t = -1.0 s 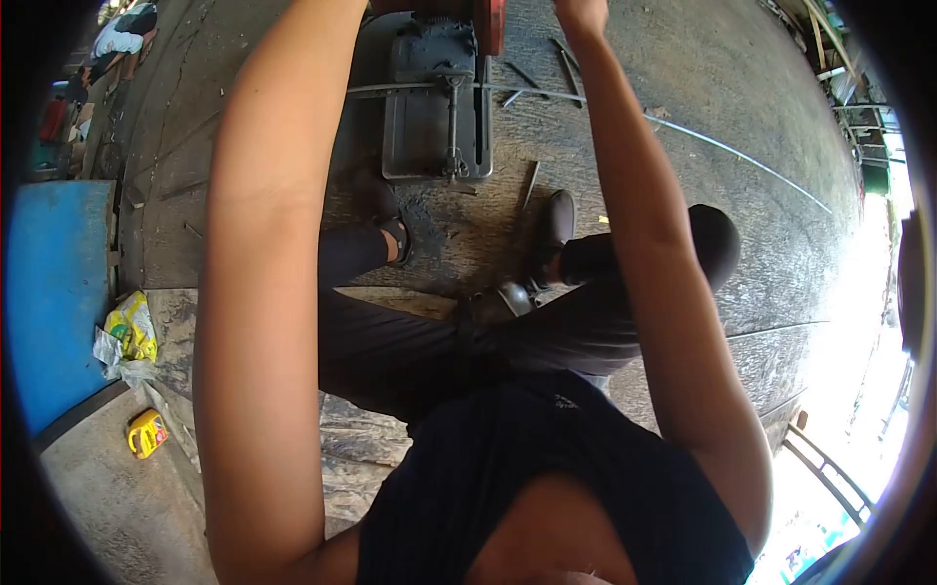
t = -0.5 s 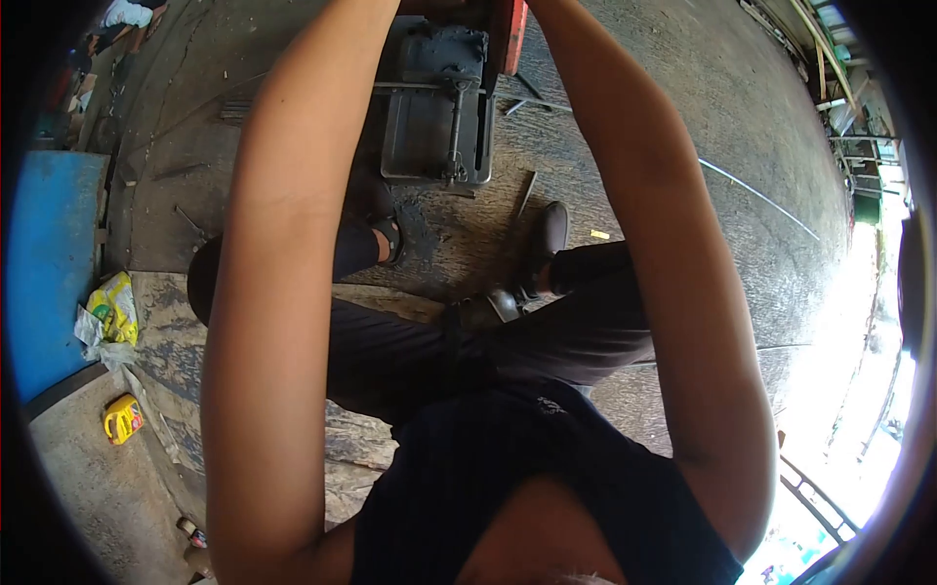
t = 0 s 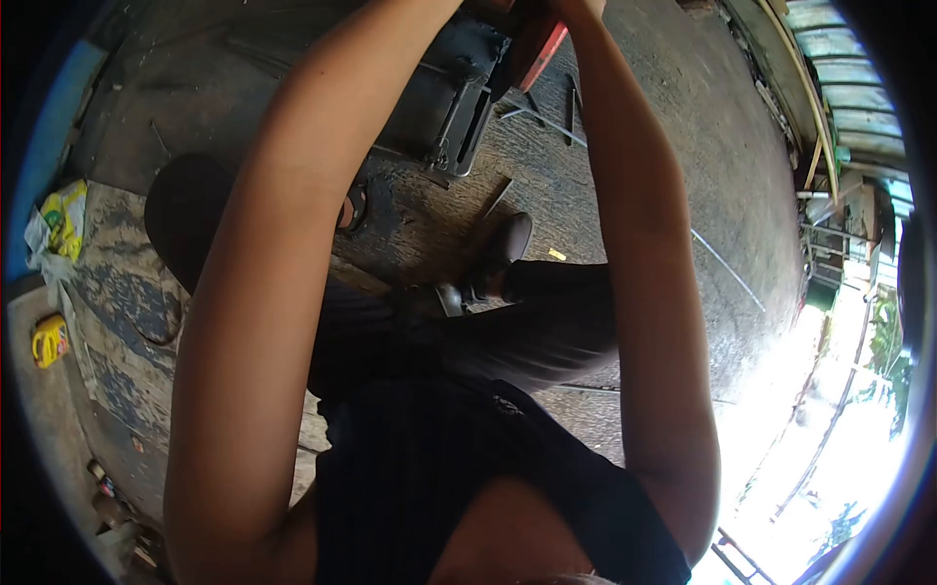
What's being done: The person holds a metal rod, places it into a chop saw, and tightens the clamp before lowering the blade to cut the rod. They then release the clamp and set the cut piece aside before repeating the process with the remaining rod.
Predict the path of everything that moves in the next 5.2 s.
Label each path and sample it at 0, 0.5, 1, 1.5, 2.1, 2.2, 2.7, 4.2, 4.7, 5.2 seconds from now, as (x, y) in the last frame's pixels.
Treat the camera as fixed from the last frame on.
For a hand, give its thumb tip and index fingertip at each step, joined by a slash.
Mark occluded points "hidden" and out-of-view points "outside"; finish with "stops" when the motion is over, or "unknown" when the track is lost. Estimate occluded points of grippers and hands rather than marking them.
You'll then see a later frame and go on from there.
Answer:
red and black chop saw: (512, 44) (496, 58) (488, 74) (479, 79) (476, 84) (476, 86) (475, 90) (473, 98) stops
short metal rod piece: hidden outside (571, 4) (566, 13) (561, 22) (561, 23) (559, 24) (556, 33) (555, 36) hidden
left hand: outside (518, 9)/(508, 24) (501, 37)/(493, 51) (498, 51)/(491, 55) (489, 65)/(483, 68) (488, 65)/(482, 68) (488, 69)/(481, 71) (485, 70)/(473, 81) stops
right hand: outside outside (529, 12)/outside (523, 20)/outside (521, 32)/(567, 8) (521, 33)/(566, 8) (519, 34)/(565, 11) (530, 30)/(561, 11) (528, 35)/(562, 14) (524, 39)/(557, 18)

